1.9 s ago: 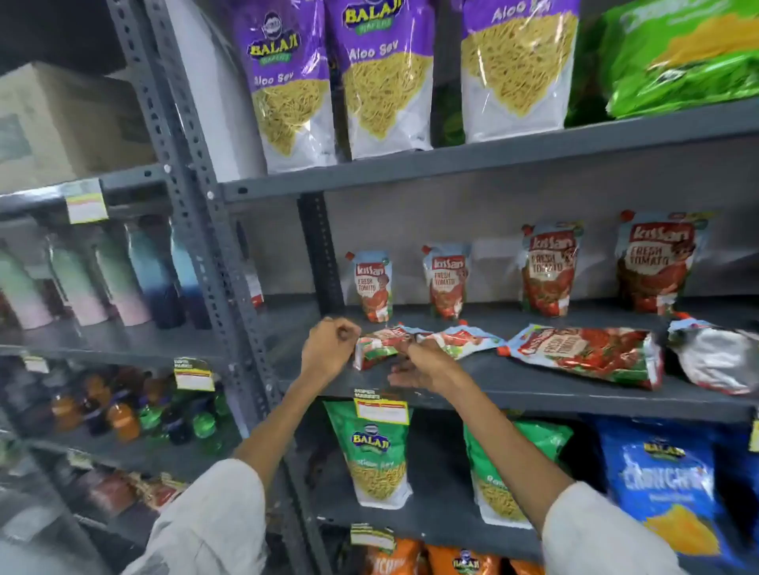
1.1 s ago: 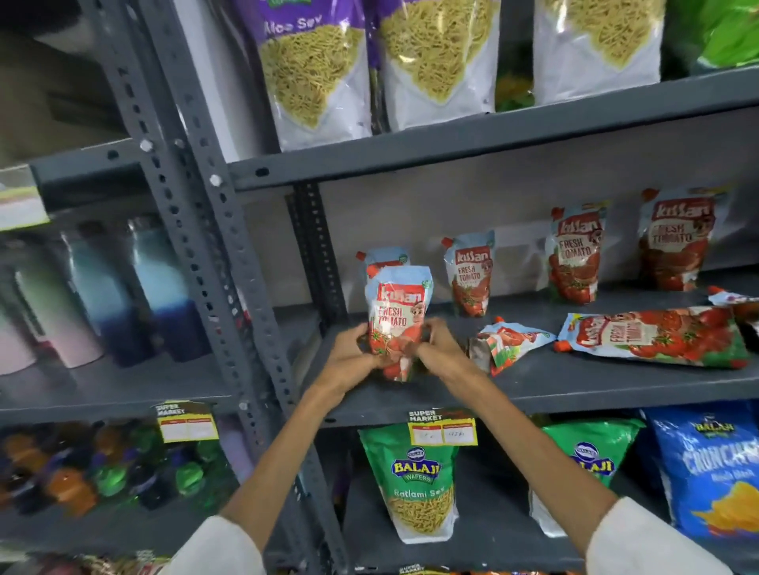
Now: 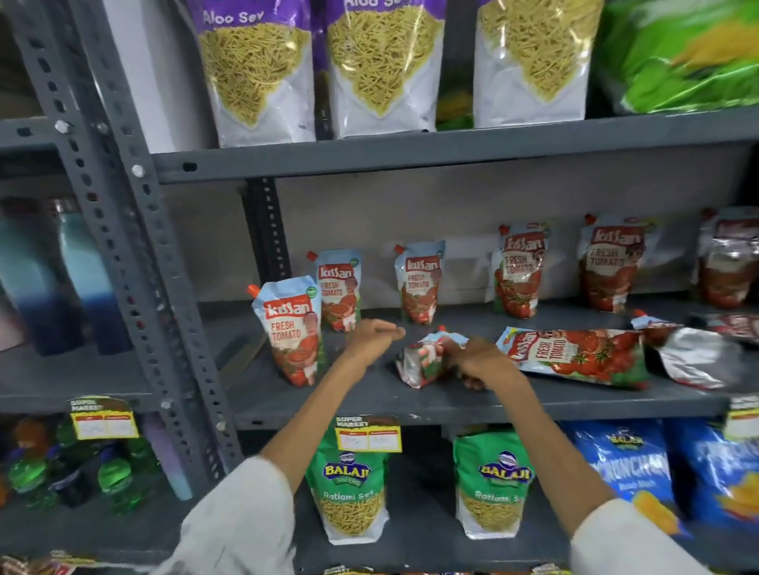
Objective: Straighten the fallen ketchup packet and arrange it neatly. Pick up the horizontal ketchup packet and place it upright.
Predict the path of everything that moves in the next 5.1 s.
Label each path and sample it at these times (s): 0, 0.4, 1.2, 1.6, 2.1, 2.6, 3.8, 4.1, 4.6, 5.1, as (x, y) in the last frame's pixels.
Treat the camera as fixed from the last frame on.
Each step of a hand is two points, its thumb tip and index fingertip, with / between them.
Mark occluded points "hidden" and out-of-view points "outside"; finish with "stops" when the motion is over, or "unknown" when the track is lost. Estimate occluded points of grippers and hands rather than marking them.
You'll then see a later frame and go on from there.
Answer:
small Kissan ketchup pouch: (429, 357) (430, 353) (394, 320) stops
large Kissan ketchup pouch: (575, 354) (575, 354) (575, 354) (575, 354) (569, 348) (521, 306) (528, 303) stops
large Kissan ketchup pouch: (691, 352) (691, 352) (691, 352) (691, 352) (691, 352) (691, 352) (681, 354) (657, 308) (629, 298) (619, 298)
large Kissan ketchup pouch: (729, 326) (729, 326) (729, 326) (729, 326) (729, 326) (729, 326) (729, 326) (729, 326) (729, 326) (731, 342)
left hand: (405, 335)/(402, 336) (428, 362)/(420, 359) (412, 371)/(373, 324) (545, 357)/(522, 368) (600, 349)/(570, 345) (515, 328)/(487, 301) (722, 344)/(694, 342) (694, 323)/(672, 294) (660, 323)/(617, 294) outside
right hand: (445, 345)/(448, 364) (429, 343)/(438, 348) (408, 351)/(415, 319) (551, 322)/(560, 326) (571, 323)/(563, 326) (548, 320)/(544, 297) (721, 342)/(724, 350) (706, 313)/(701, 283) (678, 314)/(685, 282) outside

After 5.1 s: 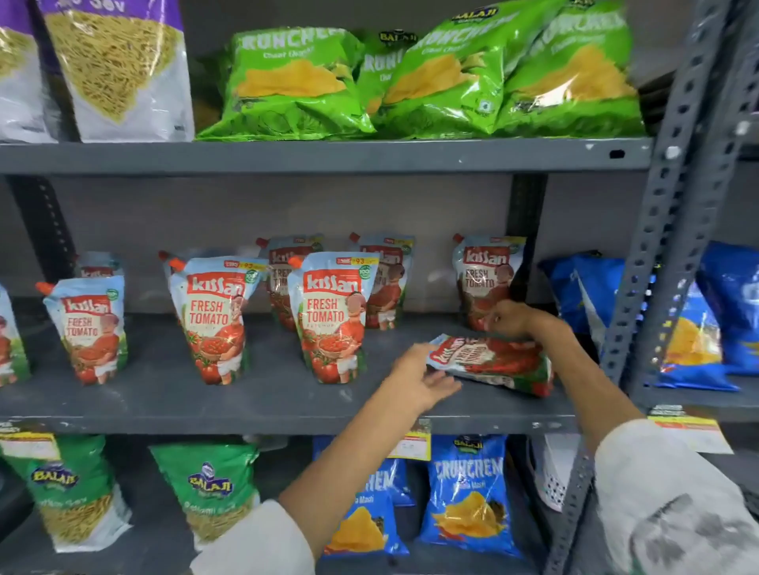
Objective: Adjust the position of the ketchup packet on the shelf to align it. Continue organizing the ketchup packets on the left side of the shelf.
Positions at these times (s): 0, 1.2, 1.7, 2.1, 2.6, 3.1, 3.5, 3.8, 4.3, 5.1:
large Kissan ketchup pouch: (215, 318) (215, 318) (215, 318) (215, 318) (215, 318) (215, 318) (215, 318) (215, 318) (229, 316) (292, 315)
large Kissan ketchup pouch: (332, 315) (332, 315) (332, 315) (332, 315) (341, 312) (403, 313) stops
large Kissan ketchup pouch: (492, 362) (463, 318) (517, 309) (528, 317) stops
left hand: (447, 349)/(448, 357) (477, 375)/(455, 333) (526, 373)/(504, 334) (453, 346)/(451, 325) (332, 356)/(310, 331) (399, 359)/(379, 337) (376, 361)/(358, 333) (272, 353)/(265, 337) (217, 363)/(211, 338) (245, 365)/(238, 338)
right hand: (489, 328)/(495, 333) (476, 355)/(493, 332) (532, 355)/(552, 332) (472, 345)/(474, 321) (339, 356)/(363, 323) (405, 354)/(421, 328) (414, 340)/(438, 316) (305, 341)/(317, 322) (223, 361)/(252, 327) (259, 350)/(273, 337)

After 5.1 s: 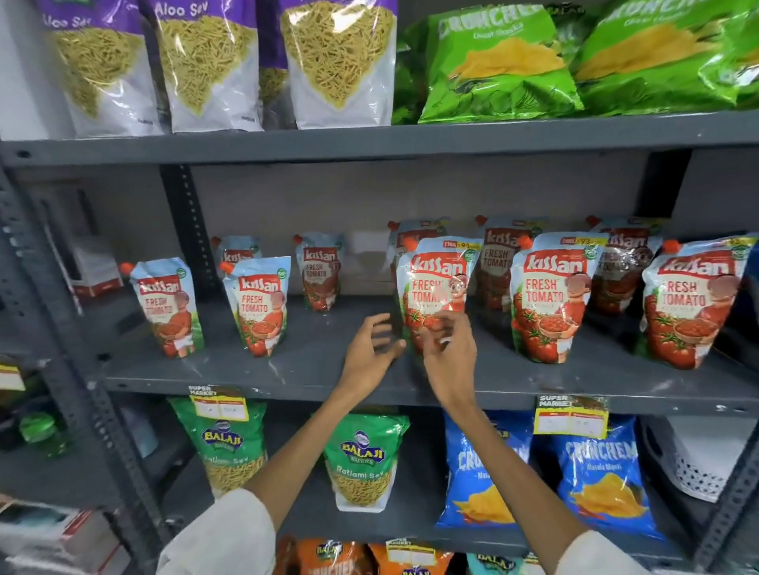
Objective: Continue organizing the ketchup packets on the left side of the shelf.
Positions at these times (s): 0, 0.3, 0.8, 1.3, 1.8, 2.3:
small Kissan ketchup pouch: (259, 305) (259, 305) (262, 306) (311, 307) (303, 307) (303, 307)
left hand: (404, 344)/(389, 319) (288, 332)/(280, 323) (253, 342)/(248, 322) (302, 340)/(294, 322) (187, 336)/(177, 328) (160, 341)/(160, 324)
right hand: (423, 330)/(437, 318) (323, 341)/(325, 325) (255, 342)/(275, 320) (311, 341)/(328, 323) (211, 330)/(218, 320) (154, 344)/(181, 320)

